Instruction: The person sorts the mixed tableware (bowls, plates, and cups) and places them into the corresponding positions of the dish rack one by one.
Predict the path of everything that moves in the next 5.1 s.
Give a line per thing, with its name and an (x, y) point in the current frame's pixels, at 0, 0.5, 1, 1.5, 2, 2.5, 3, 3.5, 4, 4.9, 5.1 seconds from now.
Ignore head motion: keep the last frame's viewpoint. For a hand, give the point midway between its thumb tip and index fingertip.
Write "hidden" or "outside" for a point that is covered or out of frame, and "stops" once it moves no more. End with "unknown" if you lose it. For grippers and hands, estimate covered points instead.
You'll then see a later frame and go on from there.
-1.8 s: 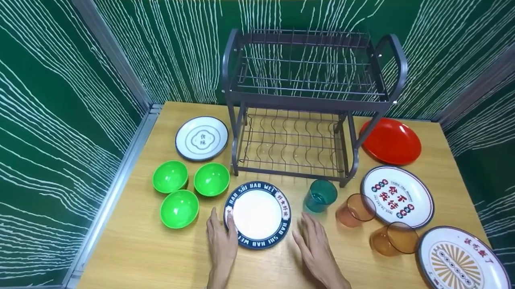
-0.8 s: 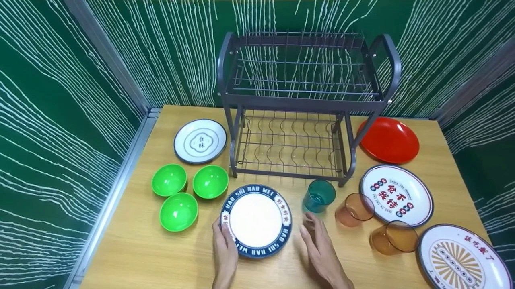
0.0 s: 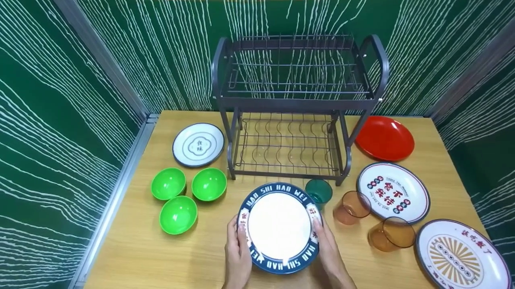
white plate with dark blue lettered rim: (279, 227) (284, 225) (280, 212) (264, 181) (249, 147) (244, 124) (228, 93) (223, 58) (219, 29) (233, 22) (233, 27)
left hand: (252, 217) (260, 212) (258, 206) (241, 182) (225, 154) (220, 131) (203, 103) (199, 67) (198, 35) (224, 18) (227, 22)
right hand: (325, 210) (329, 209) (327, 203) (328, 208) (346, 196) (367, 170) (374, 149) (360, 138) (355, 140) (355, 144) (355, 144)

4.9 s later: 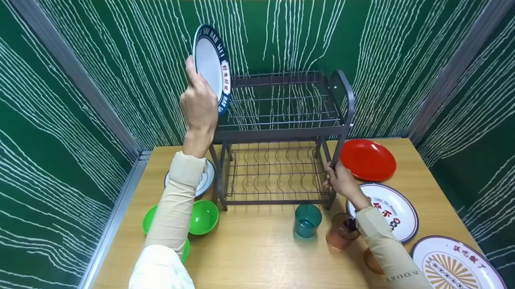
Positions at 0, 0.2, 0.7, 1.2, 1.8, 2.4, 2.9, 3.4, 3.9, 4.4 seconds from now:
white plate with dark blue lettered rim: (212, 68) (213, 72) (216, 78) stops
left hand: (205, 66) (208, 68) (213, 72) (210, 68) (213, 73) (211, 90) (224, 122) (240, 164) (251, 195) (258, 216)
right hand: (338, 167) (338, 167) (338, 167) (337, 166) (338, 166) (339, 165) (354, 175) (375, 180) (408, 192) (438, 208)

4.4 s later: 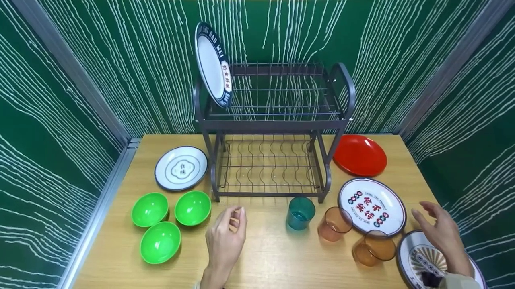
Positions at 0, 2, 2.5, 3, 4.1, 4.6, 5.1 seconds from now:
white plate with orange sunburst pattern: (435, 265) hidden hidden (439, 244) (366, 233) (340, 231) (325, 227)
left hand: (253, 208) (267, 240) (280, 243) (304, 241) (318, 223) (317, 216) (306, 211)

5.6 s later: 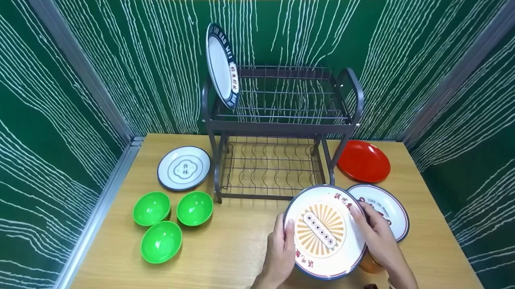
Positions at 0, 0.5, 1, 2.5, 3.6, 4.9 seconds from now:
white plate with orange sunburst pattern: (323, 231) (312, 220) (299, 208) (262, 152) (252, 73) (240, 50)
left hand: (304, 215) (295, 207) (282, 199) (242, 153) (231, 80) (243, 55)
right hand: (364, 202) (356, 198) (361, 186) (337, 166) stops

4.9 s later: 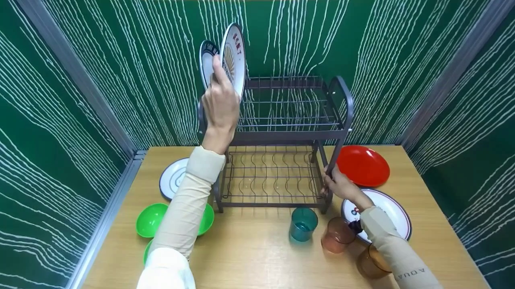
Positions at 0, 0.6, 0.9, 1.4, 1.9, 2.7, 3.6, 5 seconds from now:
white plate with orange sunburst pattern: (232, 64) (234, 73) (234, 74) (232, 77) stops
left hand: (235, 68) (239, 72) (236, 71) (230, 69) (233, 70) (238, 92) (256, 165) (270, 214)
right hand: (334, 172) (334, 173) (333, 173) (334, 172) (334, 173) (340, 173) (386, 182) unknown

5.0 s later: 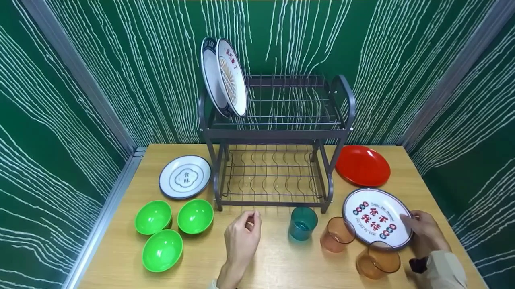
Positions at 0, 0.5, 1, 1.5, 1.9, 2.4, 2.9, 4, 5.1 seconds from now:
white plate with red Chinese characters: hidden (384, 216) (392, 208) (392, 203) (389, 203) (376, 207) (350, 214) (327, 212) (297, 188)
left hand: (269, 213) (276, 220) (288, 223) (296, 219) (302, 215) (310, 211) (318, 206) (310, 203) (280, 189)

